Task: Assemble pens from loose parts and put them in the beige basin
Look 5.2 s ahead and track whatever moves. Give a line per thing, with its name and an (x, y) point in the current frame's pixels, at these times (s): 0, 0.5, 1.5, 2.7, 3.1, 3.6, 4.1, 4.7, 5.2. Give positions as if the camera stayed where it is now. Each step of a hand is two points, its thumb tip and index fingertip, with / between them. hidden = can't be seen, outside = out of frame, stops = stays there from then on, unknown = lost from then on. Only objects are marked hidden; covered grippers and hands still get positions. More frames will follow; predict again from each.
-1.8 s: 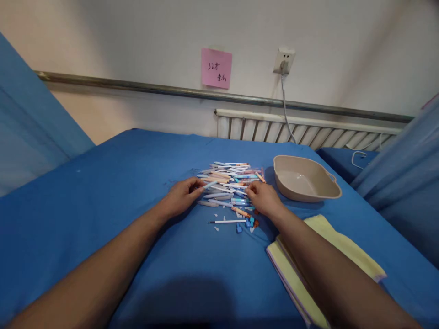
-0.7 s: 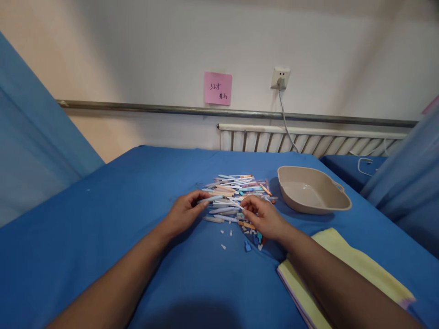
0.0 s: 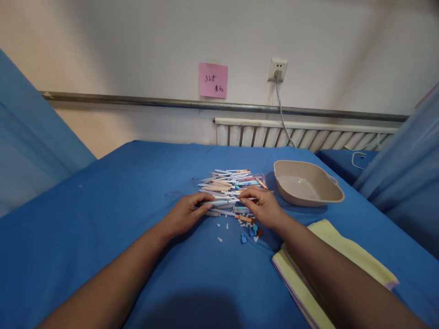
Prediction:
light blue pen barrel: (216, 203) (225, 210) (220, 211) (224, 203) (225, 205) (219, 209) (217, 210) (221, 209) (225, 210)
white pen refill: (233, 197) (236, 207) (226, 192) (232, 196) (236, 198) hidden hidden hidden hidden
orange pen top: hidden hidden hidden (245, 191) (245, 193) (239, 204) (241, 206) stops
left hand: (213, 205)/(217, 204) (224, 214)/(229, 213) (223, 209)/(228, 210) (223, 210)/(223, 212) (223, 211)/(223, 213) (223, 212)/(224, 215) (225, 213)/(227, 210) (222, 204)/(221, 210) (225, 210)/(221, 213)
right hand: (243, 200)/(238, 200) (237, 205)/(233, 201) (248, 216)/(245, 216) (249, 190)/(247, 193) (246, 194)/(244, 197) (238, 205)/(235, 207) (235, 210)/(234, 210) stops

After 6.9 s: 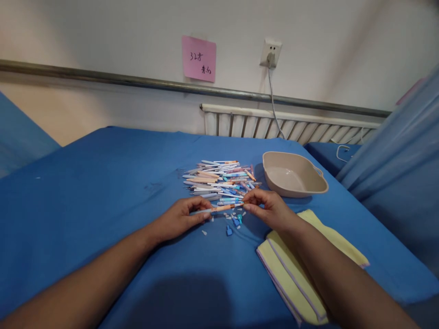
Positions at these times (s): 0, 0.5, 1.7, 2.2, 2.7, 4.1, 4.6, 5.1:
light blue pen barrel: (203, 211) (203, 211) (209, 216) (211, 211) (223, 203) (286, 177) (280, 182) (280, 182)
orange pen top: (227, 207) (227, 208) (230, 213) (228, 206) (238, 193) (298, 178) (297, 185) (297, 185)
left hand: (211, 215)/(214, 212) (211, 215)/(213, 214) (214, 220)/(219, 219) (214, 215)/(218, 217) (224, 208)/(226, 210) (277, 179)/(278, 177) (274, 161)/(271, 160) (190, 181)/(189, 180)
right hand: (245, 208)/(244, 206) (245, 209)/(243, 208) (242, 201)/(245, 219) (242, 204)/(244, 206) (237, 215)/(247, 223) (237, 222)/(238, 217) (236, 218)/(239, 215) (243, 191)/(241, 195)

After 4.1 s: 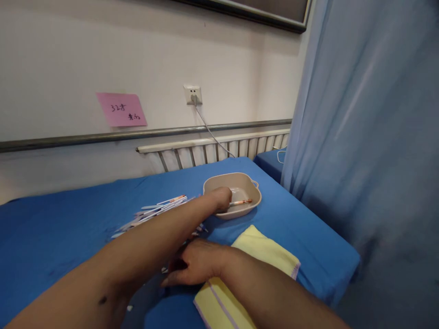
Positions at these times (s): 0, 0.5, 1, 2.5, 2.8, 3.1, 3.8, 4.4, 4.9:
light blue pen barrel: (234, 204) (223, 215) stops
orange pen top: (244, 201) (243, 211) stops
white pen refill: hidden hidden hidden (175, 240) (170, 245) (156, 246) (156, 252) (136, 264) (139, 258)
left hand: (227, 209)/(229, 205) (210, 196)/(211, 194) (111, 255)/(117, 250) (131, 275)/(137, 270) (131, 270)/(137, 265) (125, 266)/(135, 260) (122, 270)/(133, 261) (137, 285)/(145, 271) (118, 272)/(129, 264)
right hand: (160, 294)/(173, 279) (162, 287)/(174, 276) (180, 242)/(181, 246) (170, 244)/(176, 219) (164, 248)/(168, 229) (162, 249)/(160, 247) (166, 250)/(162, 252) (145, 261)/(142, 255) (150, 251)/(161, 250)

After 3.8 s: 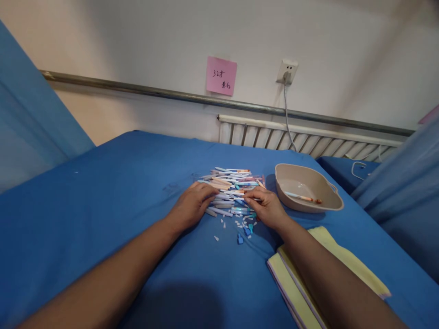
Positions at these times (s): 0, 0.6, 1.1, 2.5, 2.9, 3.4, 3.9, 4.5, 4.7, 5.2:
white pen refill: (238, 197) (232, 199) (235, 196) (249, 201) (248, 197) (243, 198) (243, 194) (249, 191) (251, 192) (248, 194)
lavender-grey pen barrel: hidden hidden hidden (191, 188) (197, 194) (180, 180) (193, 172) (206, 194) (207, 196) (207, 198)
left hand: (216, 199)/(220, 196) (230, 214)/(234, 207) (217, 199)/(220, 197) (195, 193)/(197, 192) (202, 195)/(205, 201) (189, 177)/(193, 179) (197, 175)/(197, 175) (226, 197)/(222, 197) (227, 199)/(222, 200) (226, 202)/(222, 203)
right hand: (247, 200)/(242, 200) (242, 200)/(234, 195) (246, 195)/(249, 198) (254, 189)/(250, 196) (251, 192)/(250, 196) (241, 200)/(237, 197) (243, 195)/(240, 192) (257, 187)/(252, 191) stops

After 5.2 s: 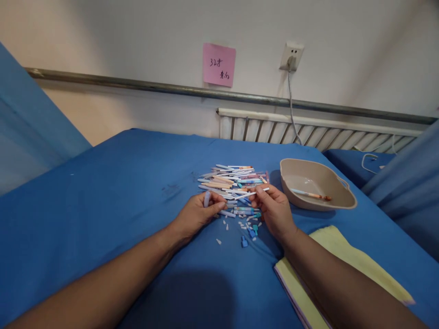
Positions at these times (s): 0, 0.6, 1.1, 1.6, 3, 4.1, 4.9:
white pen refill: (251, 194) (251, 194) (247, 196) (242, 196) (246, 198) (238, 206) (220, 186)
lavender-grey pen barrel: (206, 199) (206, 199) (206, 199) (206, 199) (221, 208) (229, 215) (213, 209)
left hand: (228, 203)/(224, 204) (227, 204)/(223, 205) (227, 205)/(224, 206) (227, 202)/(226, 204) (227, 210)/(229, 214) (234, 218)/(234, 226) (219, 196)/(224, 199)
right hand: (259, 189)/(253, 192) (260, 189)/(255, 192) (255, 192)/(251, 195) (252, 191)/(248, 195) (253, 193)/(249, 196) (250, 200)/(234, 203) (246, 208)/(241, 207)

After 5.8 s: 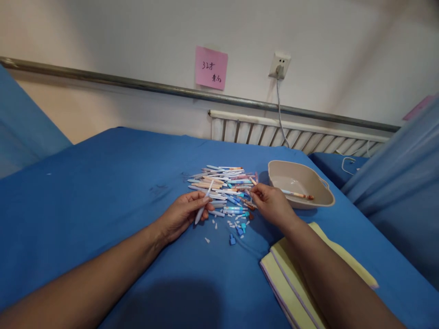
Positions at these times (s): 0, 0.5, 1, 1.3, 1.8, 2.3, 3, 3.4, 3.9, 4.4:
white pen refill: (210, 187) (196, 178) (176, 168) (184, 172) (196, 179) (198, 181) stops
lavender-grey pen barrel: (201, 210) (187, 200) (173, 192) (180, 194) (189, 201) (192, 202) stops
left hand: (211, 200)/(210, 203) (195, 188)/(197, 192) (180, 179)/(183, 181) (185, 182)/(188, 185) (196, 189)/(199, 193) (198, 190)/(203, 193) (199, 190)/(204, 192) stops
right hand: (253, 194)/(251, 196) (246, 200)/(243, 200) (245, 200)/(241, 199) (252, 193)/(248, 192) (254, 197)/(252, 194) (253, 198)/(251, 197) (251, 199)/(247, 195) (255, 192)/(251, 189) (243, 209)/(237, 208) (240, 216)/(235, 213)

